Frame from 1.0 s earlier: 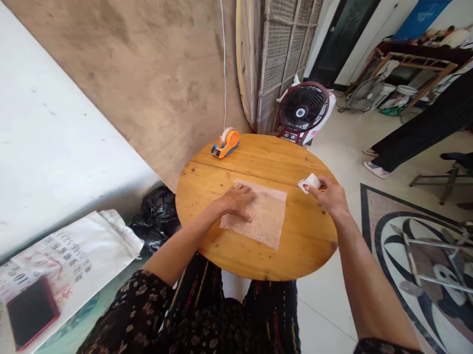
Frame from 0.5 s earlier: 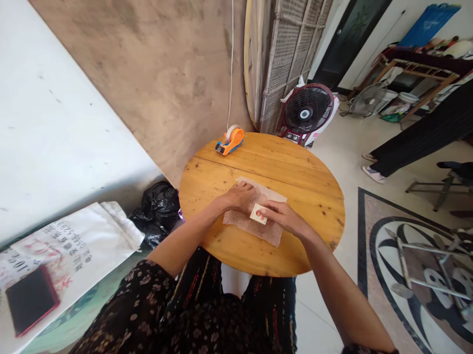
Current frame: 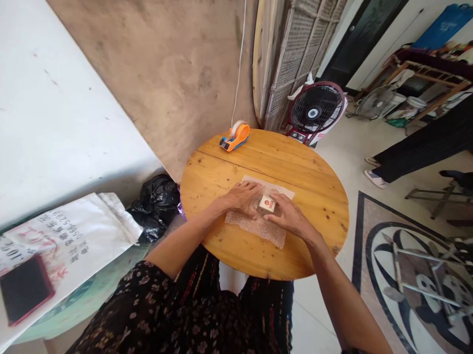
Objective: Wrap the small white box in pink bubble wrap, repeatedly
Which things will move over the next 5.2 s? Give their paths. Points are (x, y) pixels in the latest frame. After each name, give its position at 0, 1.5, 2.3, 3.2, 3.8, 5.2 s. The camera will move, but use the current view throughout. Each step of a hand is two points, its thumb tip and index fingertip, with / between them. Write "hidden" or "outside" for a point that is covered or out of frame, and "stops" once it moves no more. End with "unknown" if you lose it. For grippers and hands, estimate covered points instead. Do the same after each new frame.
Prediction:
pink bubble wrap sheet: (260, 213) (263, 211) (268, 194) stops
left hand: (255, 220)/(263, 189) (252, 210)/(265, 194) (258, 209)/(261, 207) (263, 194)/(261, 196) (262, 194)/(261, 196) (260, 191)/(259, 194)
right hand: (265, 214)/(266, 196) (267, 208)/(270, 184) (271, 210)/(271, 187) (275, 198)/(275, 202) (276, 197)/(273, 199) (269, 209)/(264, 200)

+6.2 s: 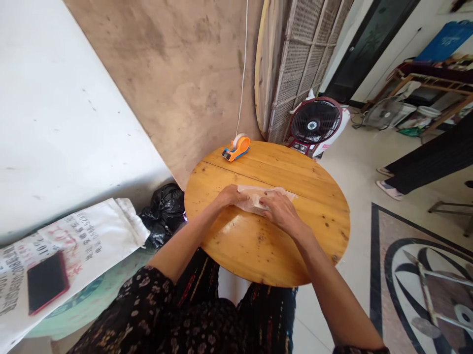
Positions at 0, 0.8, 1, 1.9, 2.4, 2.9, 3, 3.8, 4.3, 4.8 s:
pink bubble wrap sheet: (258, 200) (256, 199) (255, 198) (257, 196) (262, 196) (263, 195) (263, 194) (271, 206) (272, 205) (275, 205)
right hand: (265, 211)/(262, 204) (264, 212)/(261, 208) (265, 211)/(261, 208) (259, 211)/(256, 206) (264, 210)/(258, 201) (260, 211)/(256, 195) (258, 211)/(257, 194) (282, 213)/(285, 208) (282, 211)/(281, 205) (283, 201)/(280, 199)

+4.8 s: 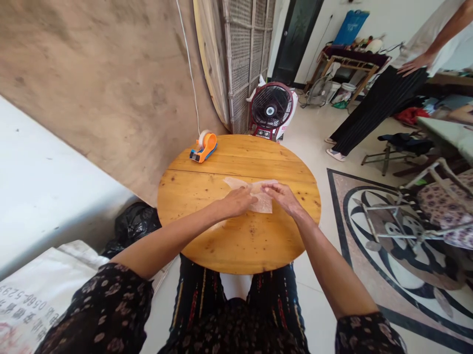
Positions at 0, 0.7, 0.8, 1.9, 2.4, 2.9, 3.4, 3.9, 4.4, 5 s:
pink bubble wrap sheet: (258, 196) (256, 196) (256, 196) (252, 191) (243, 185) (241, 186) (245, 190) (248, 188) stops
left hand: (248, 203)/(254, 205) (250, 203)/(261, 203) (250, 203)/(263, 203) (246, 201)/(256, 194) (242, 202)/(252, 187) (248, 205)/(249, 199) (244, 203)/(245, 205) (245, 203)/(246, 205) (244, 203)/(247, 201) (249, 200)/(246, 200)
right hand: (265, 190)/(261, 188) (261, 202)/(255, 198) (261, 200)/(257, 197) (254, 191)/(255, 184) (249, 193)/(245, 183) (247, 194)/(244, 175) (260, 191)/(254, 181) (254, 205)/(249, 199) (249, 206)/(244, 202) (254, 199)/(246, 199)

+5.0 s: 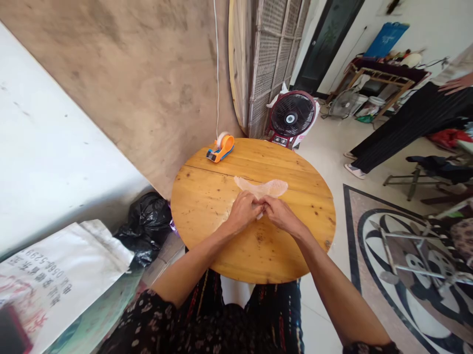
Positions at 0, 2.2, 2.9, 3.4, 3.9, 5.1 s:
right hand: (266, 206)/(257, 205) (269, 182)/(268, 183) (300, 191)/(293, 180) (280, 185)/(277, 189) (274, 182)/(270, 186) (271, 185)/(271, 179)

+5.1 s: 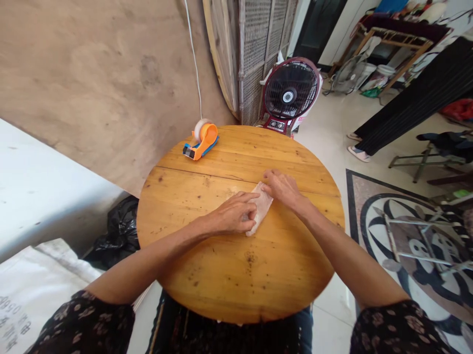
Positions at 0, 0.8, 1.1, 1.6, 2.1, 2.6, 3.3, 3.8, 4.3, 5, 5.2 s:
pink bubble wrap sheet: (258, 207) (256, 210) (256, 210) (253, 211) (251, 208) (249, 212) (255, 208) (255, 206) (250, 218) (244, 227) (243, 228)
left hand: (249, 223)/(249, 224) (253, 230)/(253, 231) (254, 234)/(254, 231) (243, 238)/(251, 234) (246, 236)/(252, 233) (245, 236)/(251, 233) (249, 235)/(253, 230) (250, 234)/(254, 230) (248, 234)/(252, 228) (246, 234)/(252, 228) (244, 232)/(248, 227)
right hand: (264, 186)/(263, 178) (257, 188)/(263, 190) (258, 188)/(261, 190) (255, 187)/(251, 183) (255, 183)/(247, 177) (250, 191)/(244, 188) (254, 186)/(253, 188) (258, 182)/(255, 183) (249, 202)/(245, 205) (246, 225)/(243, 228) (243, 228)/(240, 230)

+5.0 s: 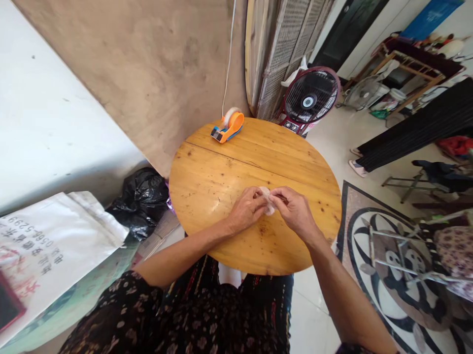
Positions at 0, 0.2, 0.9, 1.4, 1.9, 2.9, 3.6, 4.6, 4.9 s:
small white box: hidden hidden hidden hidden (266, 207) (267, 207) (265, 198) stops
left hand: (267, 207)/(272, 204) (265, 206)/(268, 202) (261, 205)/(266, 205) (262, 208)/(267, 205) (262, 209)/(267, 208) (266, 205)/(266, 202) (267, 187)/(267, 190) (266, 189)/(266, 185) (264, 190)/(265, 185)
right hand: (272, 197)/(269, 199) (270, 199)/(267, 201) (262, 212)/(259, 212) (263, 224)/(259, 215) (277, 219)/(271, 207) (275, 214)/(269, 204) (269, 193)/(269, 201) (270, 193)/(267, 198) (274, 190)/(269, 189)

